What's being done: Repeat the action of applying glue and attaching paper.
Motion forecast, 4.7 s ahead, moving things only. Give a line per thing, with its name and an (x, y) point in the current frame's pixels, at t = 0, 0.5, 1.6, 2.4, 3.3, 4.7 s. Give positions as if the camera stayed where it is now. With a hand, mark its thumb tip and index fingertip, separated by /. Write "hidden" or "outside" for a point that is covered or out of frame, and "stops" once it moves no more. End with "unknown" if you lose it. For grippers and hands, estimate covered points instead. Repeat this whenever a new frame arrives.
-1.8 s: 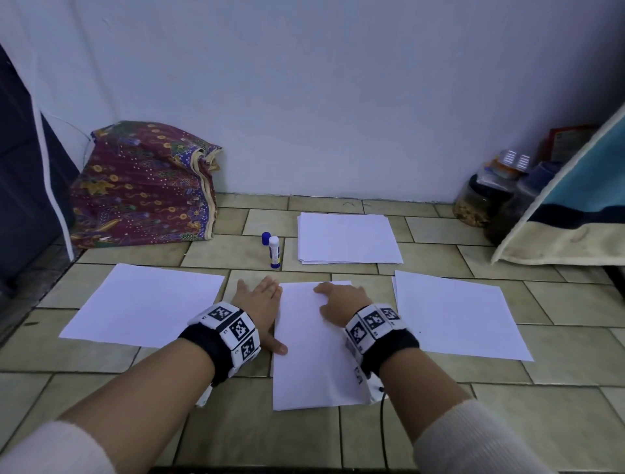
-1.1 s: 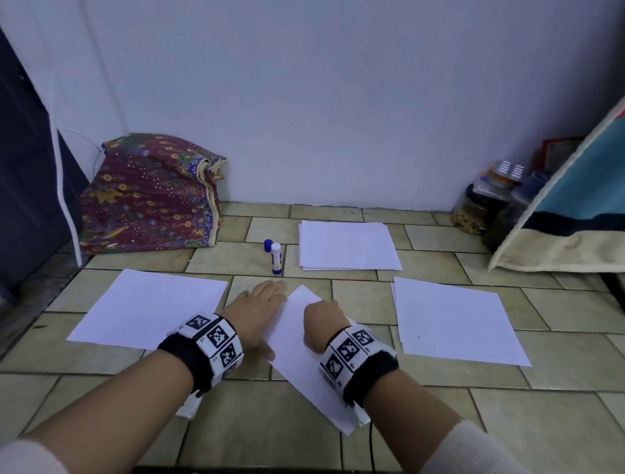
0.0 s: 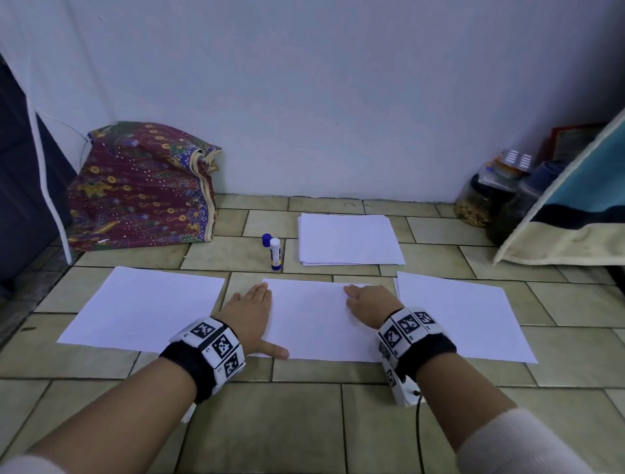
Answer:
white paper sheet: (314, 320) (315, 319) (315, 319) (316, 317) (355, 231) (349, 239)
left hand: (289, 352)/(268, 284) (267, 321)/(266, 282) (259, 342)/(268, 284) (259, 342)/(267, 284) (266, 360)/(267, 284) (265, 364)/(265, 287)
right hand: (355, 297)/(350, 292) (359, 324)/(351, 282) (361, 347)/(367, 268) (356, 325)/(350, 303) (394, 234)/(388, 215) (372, 260)/(396, 239)

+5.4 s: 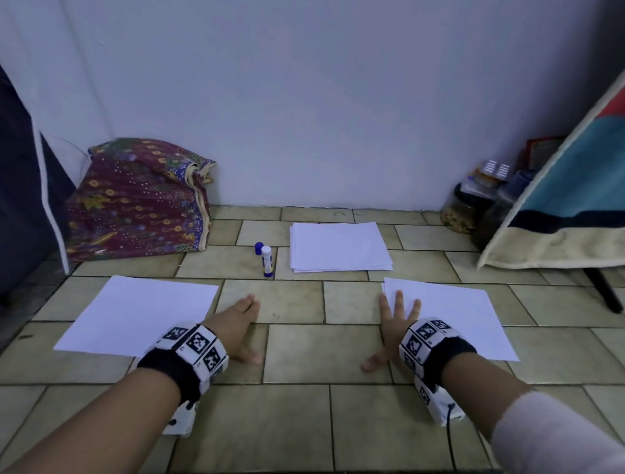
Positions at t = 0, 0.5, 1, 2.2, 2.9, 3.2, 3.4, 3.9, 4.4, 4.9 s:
white paper sheet: (139, 315) (139, 315) (141, 314) (271, 327) (269, 327) (269, 327) (275, 327) (285, 336) stops
glue stick: (267, 262) (267, 262) (267, 262) (267, 262) (267, 261) (281, 256) (303, 266) (314, 272) (318, 283) (345, 313)
left hand: (261, 359)/(259, 297) (194, 341)/(175, 294) (168, 303)/(173, 290) (274, 357)/(297, 315) (277, 354)/(298, 301) (276, 357)/(297, 302) (288, 356)/(300, 301) (311, 352)/(302, 298) (312, 352)/(304, 293) (310, 352)/(322, 301)
right hand: (359, 369)/(386, 294) (360, 369)/(386, 295) (360, 370)/(386, 295) (347, 297)/(389, 254) (263, 268)/(271, 251) (274, 250)/(279, 253) (300, 264)/(302, 261) (312, 277)/(310, 266) (315, 292)/(314, 279) (342, 318)/(340, 308)

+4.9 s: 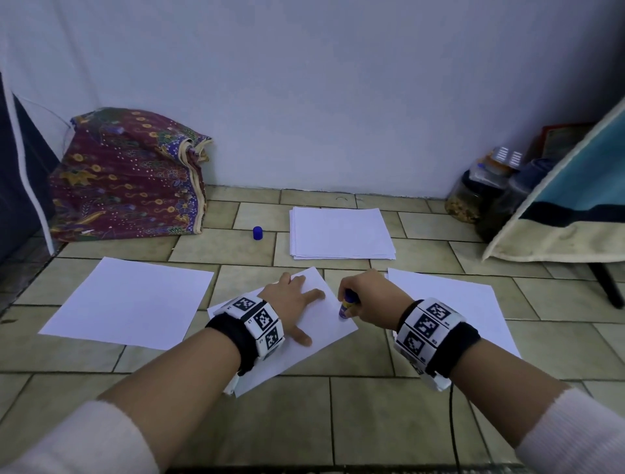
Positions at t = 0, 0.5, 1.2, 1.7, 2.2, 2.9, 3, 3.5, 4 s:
white paper sheet: (283, 326) (284, 336) (300, 333) (300, 334) (300, 334) (298, 330) (283, 331) stops
glue stick: (348, 304) (354, 283) (299, 256) (309, 277) (349, 315) (367, 281) (358, 277) (313, 259) (326, 279)
left hand: (310, 343)/(323, 290) (298, 313)/(307, 285) (296, 321)/(284, 286) (297, 321)/(284, 281) (299, 335)/(286, 277) (303, 331)/(324, 304) (299, 331)/(304, 296) (301, 322)/(298, 286) (300, 322)/(300, 282)
right hand: (344, 309)/(342, 298) (349, 292)/(347, 278) (297, 260)/(297, 250) (308, 283)/(307, 271) (346, 317)/(343, 311) (359, 284)/(363, 276) (353, 279)/(356, 271) (310, 263)/(310, 252) (322, 282)/(322, 273)

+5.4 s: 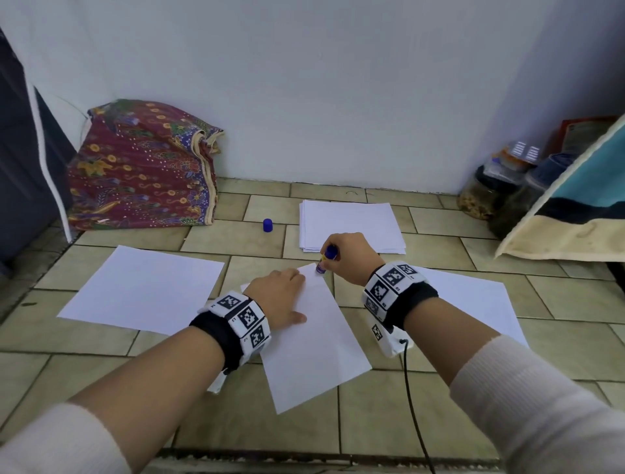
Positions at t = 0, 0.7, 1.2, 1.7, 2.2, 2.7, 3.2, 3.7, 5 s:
white paper sheet: (303, 331) (302, 324) (302, 324) (309, 324) (320, 300) (315, 302) stops
glue stick: (326, 260) (314, 265) (348, 301) (378, 302) (336, 255) (282, 240) (275, 238) stops
left hand: (308, 314)/(298, 280) (317, 330)/(290, 270) (317, 332)/(288, 270) (276, 294)/(284, 280) (280, 314)/(276, 279) (277, 316)/(277, 274) (277, 321)/(278, 272) (281, 326)/(277, 270) (285, 333)/(278, 273)
right hand: (322, 260)/(324, 252) (312, 269)/(310, 260) (343, 306)/(342, 297) (372, 313)/(375, 303) (338, 248)/(324, 248) (280, 245)/(283, 230) (272, 252)/(280, 227) (387, 321)/(406, 268) (424, 310)/(426, 281)

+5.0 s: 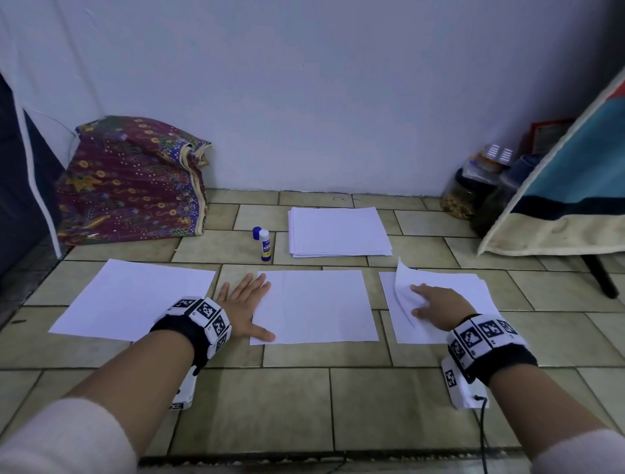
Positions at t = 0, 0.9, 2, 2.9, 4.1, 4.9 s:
white paper sheet: (444, 303) (321, 301) (318, 303) (318, 303) (316, 305) (312, 305)
right hand: (412, 308)/(412, 280) (292, 294)/(295, 282) (287, 301)/(292, 289) (281, 307)/(291, 296) (291, 314)/(294, 300) (298, 315)/(305, 270)

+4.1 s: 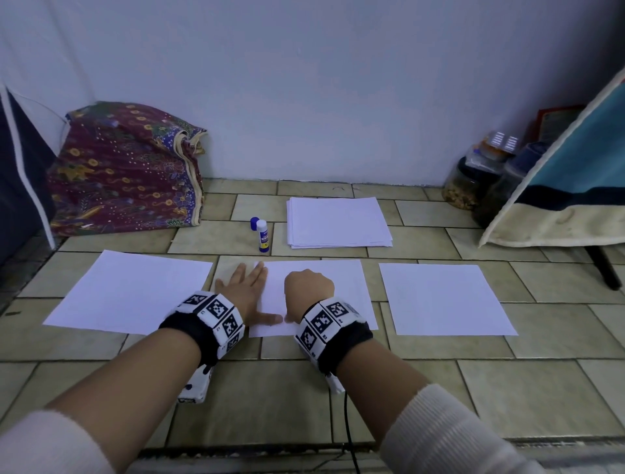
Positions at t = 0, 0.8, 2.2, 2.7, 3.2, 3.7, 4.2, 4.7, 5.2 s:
white paper sheet: (314, 297) (311, 296) (312, 319) (312, 320) (313, 321) (316, 307) (311, 301) (311, 301) (313, 323)
left hand: (282, 319)/(264, 268) (280, 323)/(261, 269) (288, 324)/(275, 270) (286, 322)/(270, 268) (292, 308)/(266, 279) (277, 318)/(269, 284) (276, 319)/(264, 268) (273, 322)/(263, 270) (301, 317)/(293, 292)
right hand: (289, 306)/(292, 292) (297, 307)/(304, 261) (292, 310)/(290, 277) (307, 295)/(302, 266) (315, 292)/(329, 269) (288, 305)/(283, 283) (299, 292)/(285, 267) (341, 293)/(352, 268) (322, 290)/(318, 278)

